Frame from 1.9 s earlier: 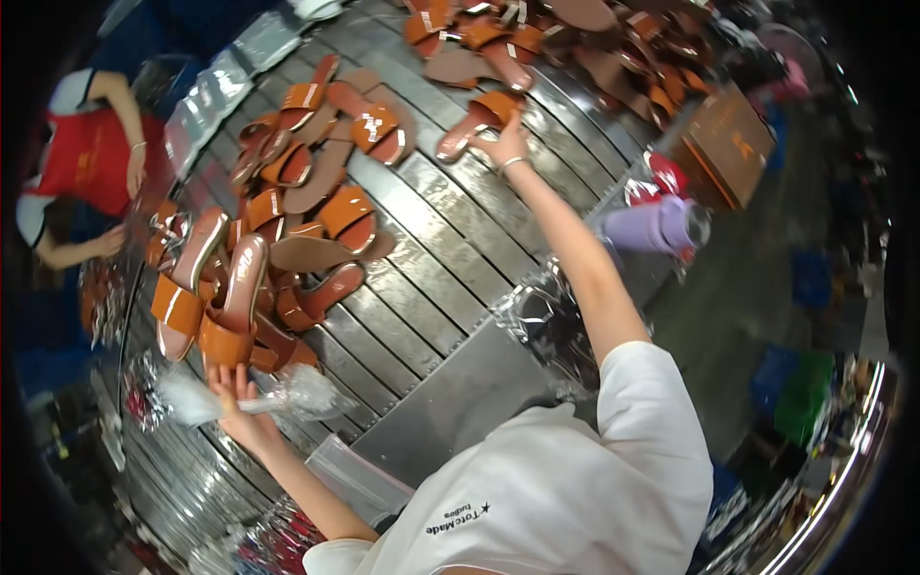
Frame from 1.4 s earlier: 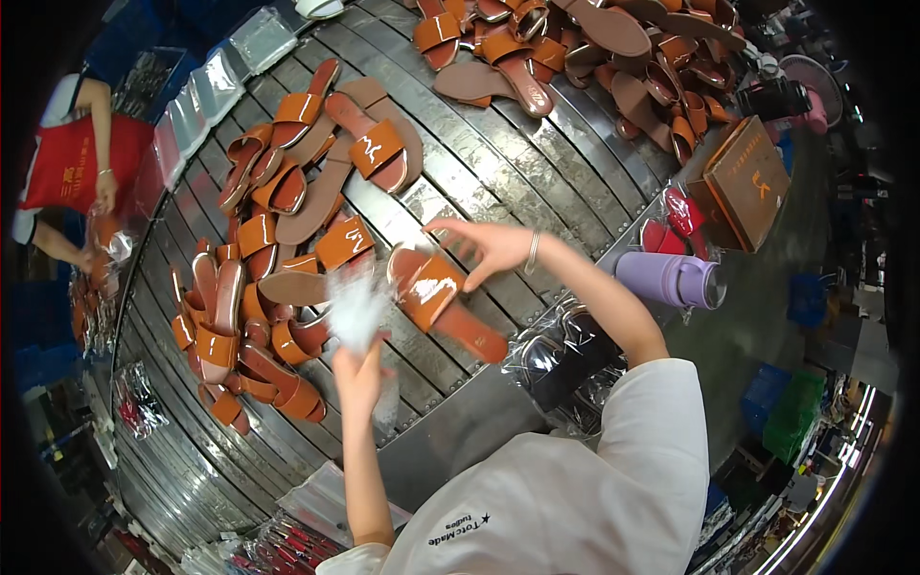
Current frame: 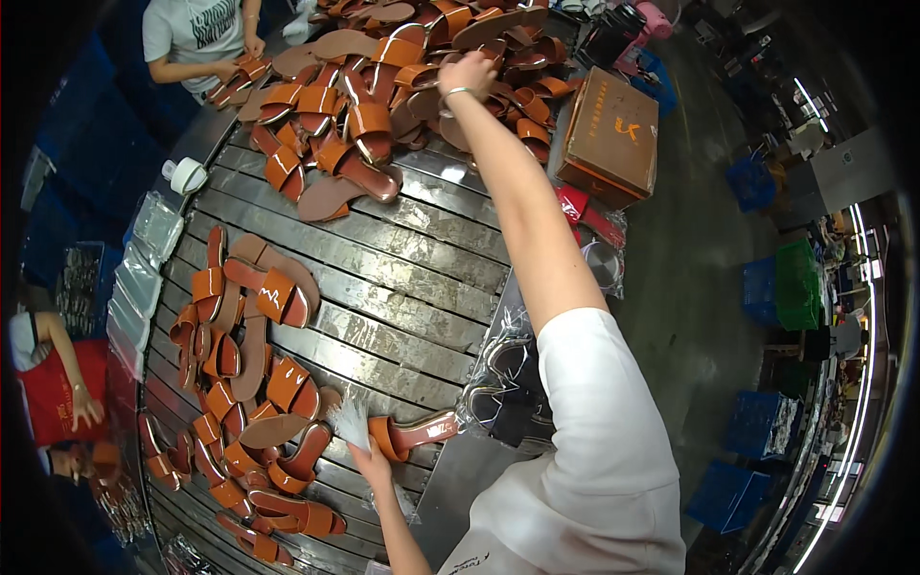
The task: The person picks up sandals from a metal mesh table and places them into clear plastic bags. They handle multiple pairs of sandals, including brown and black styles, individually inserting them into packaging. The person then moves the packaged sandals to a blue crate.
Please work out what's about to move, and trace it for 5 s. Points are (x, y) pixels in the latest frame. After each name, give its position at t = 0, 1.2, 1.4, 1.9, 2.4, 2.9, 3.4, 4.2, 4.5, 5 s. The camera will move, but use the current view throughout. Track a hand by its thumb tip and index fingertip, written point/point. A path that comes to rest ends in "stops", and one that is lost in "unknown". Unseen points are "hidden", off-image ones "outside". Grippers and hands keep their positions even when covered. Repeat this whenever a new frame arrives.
bundle of white plastic tag fasteners: (354, 431) (370, 481) (362, 493) (339, 437) (350, 469) (378, 467) (374, 465) (348, 476) (236, 553) hidden
brown slide sandal: (407, 434) (407, 434) (407, 434) (407, 434) (407, 434) (423, 447) (423, 447) (399, 448) hidden hidden
brown slide sandal: hidden (323, 512) (323, 512) (354, 457) (350, 484) (342, 478) (342, 478) (342, 478) hidden hidden
left hand: (370, 436)/(354, 428) (386, 491)/(386, 488) (372, 497)/(368, 494) (356, 445)/(353, 439) (361, 481)/(358, 481) (401, 476)/(400, 475) (399, 470)/(397, 469) (369, 481)/(369, 477) (249, 537)/(245, 527) (403, 490)/(397, 489)
right hand: (452, 67)/(474, 58) (341, 457)/(332, 450) (339, 357)/(328, 353) (376, 426)/(374, 426) (426, 412)/(429, 409) (421, 451)/(419, 453) (415, 450)/(405, 451) (380, 458)/(377, 458) (442, 516)/(430, 510) (609, 471)/(608, 466)

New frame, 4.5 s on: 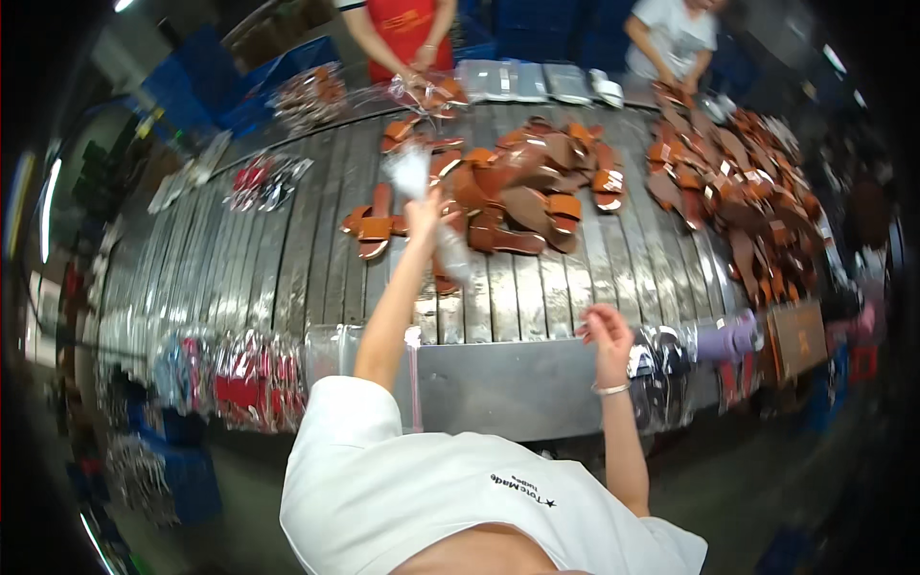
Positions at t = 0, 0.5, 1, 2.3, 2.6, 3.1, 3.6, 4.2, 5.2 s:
left hand: (447, 193)/(446, 192) (492, 340)/(487, 337) (611, 485)/(607, 478) unknown
right hand: (593, 318)/(591, 310) (563, 522)/(565, 520) outside outside unknown

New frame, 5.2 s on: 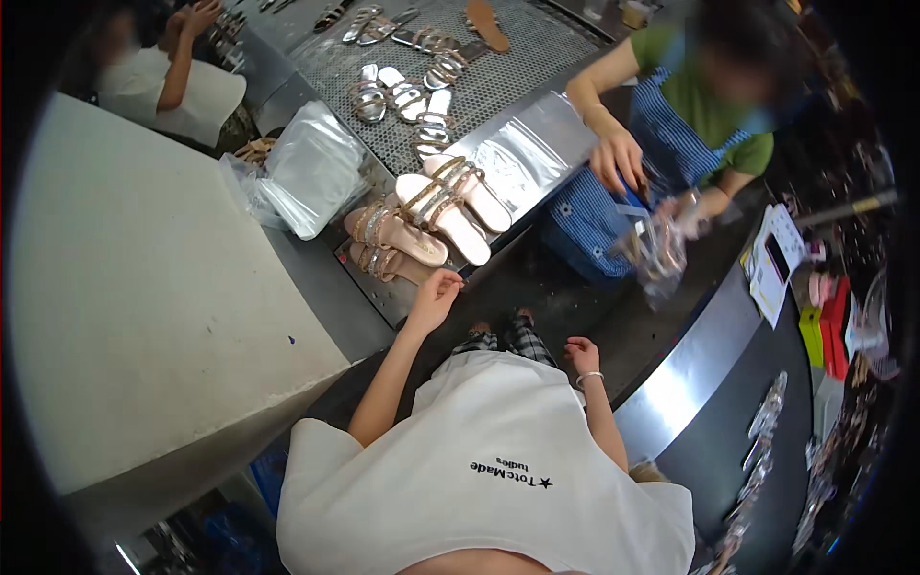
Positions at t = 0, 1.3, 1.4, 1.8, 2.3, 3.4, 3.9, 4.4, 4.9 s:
clear plastic bag: hidden hidden hidden hidden (542, 110) (532, 138) (530, 136) (537, 113) (533, 120)
left hand: (456, 285)/(458, 281) (437, 197)/(423, 187) (438, 197)/(425, 188) (439, 201)/(425, 188) (508, 142)/(499, 136) (551, 119)/(551, 120) (535, 129)/(537, 128) (515, 124)/(525, 133) (522, 142)/(522, 147)
right hand: (567, 346)/(568, 340) (523, 237)/(522, 234) (527, 240)/(525, 237) (556, 242)/(555, 238) (606, 146)/(606, 142) (576, 105)/(574, 103) (554, 122)/(555, 121) (544, 109)/(538, 103) (545, 137)/(525, 132)

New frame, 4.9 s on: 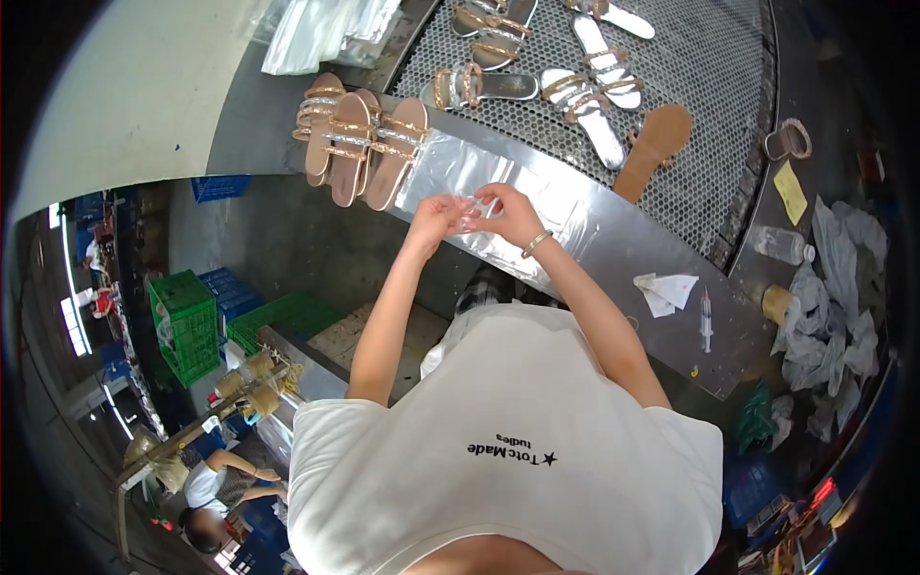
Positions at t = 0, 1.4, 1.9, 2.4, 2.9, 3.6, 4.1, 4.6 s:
silver glitter-strap sandal: (611, 14) (611, 14) (563, 50) (540, 170) (575, 208) (568, 235) (570, 221) (508, 181)
silver glitter-strap sandal: (607, 62) (644, 24) (646, 54) stops
clear plastic bag: (489, 206) (445, 152) (433, 152) (469, 226) (507, 254) (533, 237) (546, 214) (495, 182)
left hand: (463, 200)/(468, 202) (406, 174)/(421, 181) (401, 176)/(416, 181) (448, 142)/(461, 126) (504, 144)/(545, 144) (517, 203)/(530, 204) (571, 269)/(576, 263) (483, 173)/(500, 160)
right hand: (471, 226)/(482, 200) (644, 14)/(666, 17) (544, 39)/(547, 30) (572, 242)/(579, 210) (616, 275)/(591, 276) (603, 282)/(606, 261) (590, 255)/(581, 253) (596, 152)/(614, 130)

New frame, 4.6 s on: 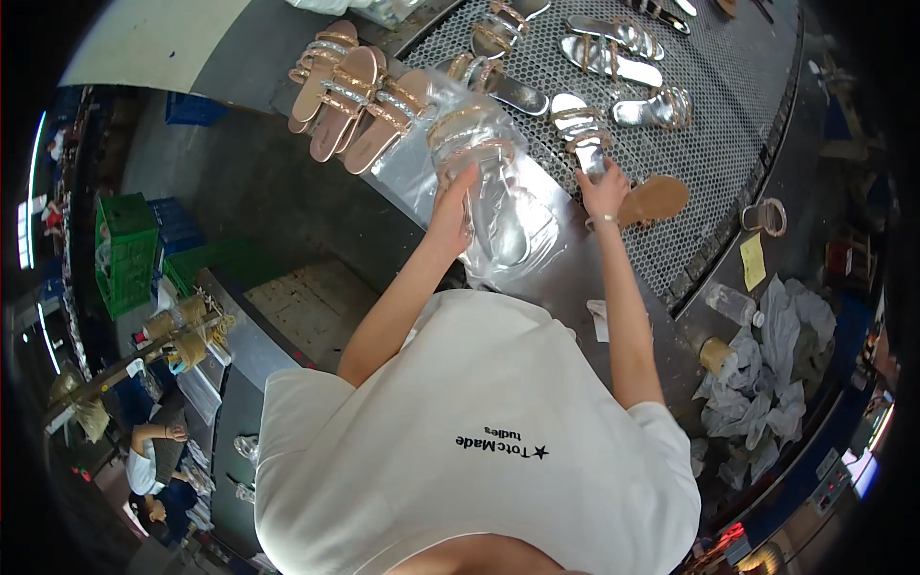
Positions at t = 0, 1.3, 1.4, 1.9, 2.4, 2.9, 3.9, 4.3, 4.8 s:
silver glitter-strap sandal: (611, 62) (611, 62) (611, 62) (611, 62) (611, 62) (611, 62) (517, 209) (536, 228) (526, 170)
tan-soled glitter-strap sandal: (647, 201) (649, 181) (665, 170) (645, 211) stops
clear plastic bag: hidden (457, 221) (457, 221) (478, 219) (480, 210) (485, 197) (462, 221) (524, 222) (516, 154)
left hand: (471, 168)/(489, 159) (398, 242)/(392, 232) (481, 225)/(477, 215) (501, 211)/(501, 210) (459, 205)/(471, 205) (425, 174)/(427, 192) (464, 193)/(477, 192) (529, 255)/(539, 244) (474, 156)/(494, 151)
right hand: (576, 175)/(599, 160) (649, 181)/(668, 182) (672, 191)/(678, 189) (567, 235)/(570, 225) (473, 222)/(487, 197) (501, 193)/(507, 193) (561, 236)/(573, 220) (539, 263)/(553, 242) (560, 192)/(565, 170)

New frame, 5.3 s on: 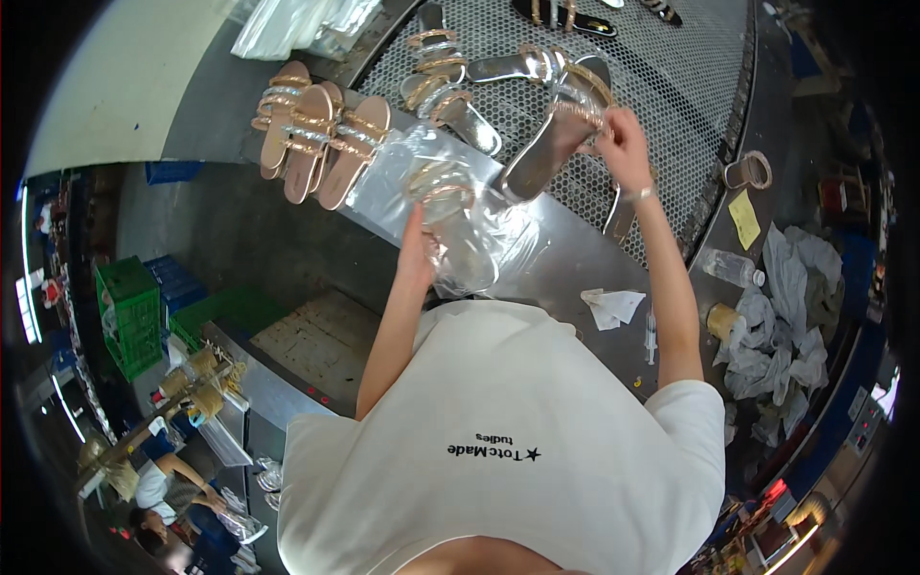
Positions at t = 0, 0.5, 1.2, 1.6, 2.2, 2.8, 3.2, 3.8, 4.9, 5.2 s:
silver glitter-strap sandal: (558, 132) (433, 260) (301, 488) hidden hidden hidden hidden hidden hidden hidden
silver glitter-strap sandal: (453, 223) (381, 252) (269, 476) hidden hidden hidden hidden hidden hidden hidden
silver glitter-strap sandal: (515, 66) (515, 66) (515, 66) (515, 66) (515, 66) (515, 66) (515, 66) (527, 80) (512, 249) (506, 245)
clear plastic bag: (450, 213) (366, 239) (266, 474) hidden hidden hidden hidden hidden hidden hidden
clear plastic bag: hidden hidden (443, 219) (451, 210) (448, 212) (445, 212) (453, 219) (443, 205) (471, 232) (486, 231)
left hand: (420, 204)/(441, 197) (459, 287)/(373, 246) (319, 322)/(317, 301) (504, 246)/(495, 240) (476, 222)/(478, 221) (442, 209)/(446, 210) (412, 209)/(410, 206) (410, 182)/(412, 202) (474, 188)/(475, 196) (503, 232)/(502, 224)
right hand: (599, 139)/(597, 121) (456, 234)/(468, 234) (518, 257)/(516, 245) (542, 256)/(542, 249) (496, 238)/(502, 226) (483, 222)/(490, 221) (499, 239)/(504, 236) (547, 96)/(564, 106) (537, 280)/(549, 254) (516, 273)/(527, 244)

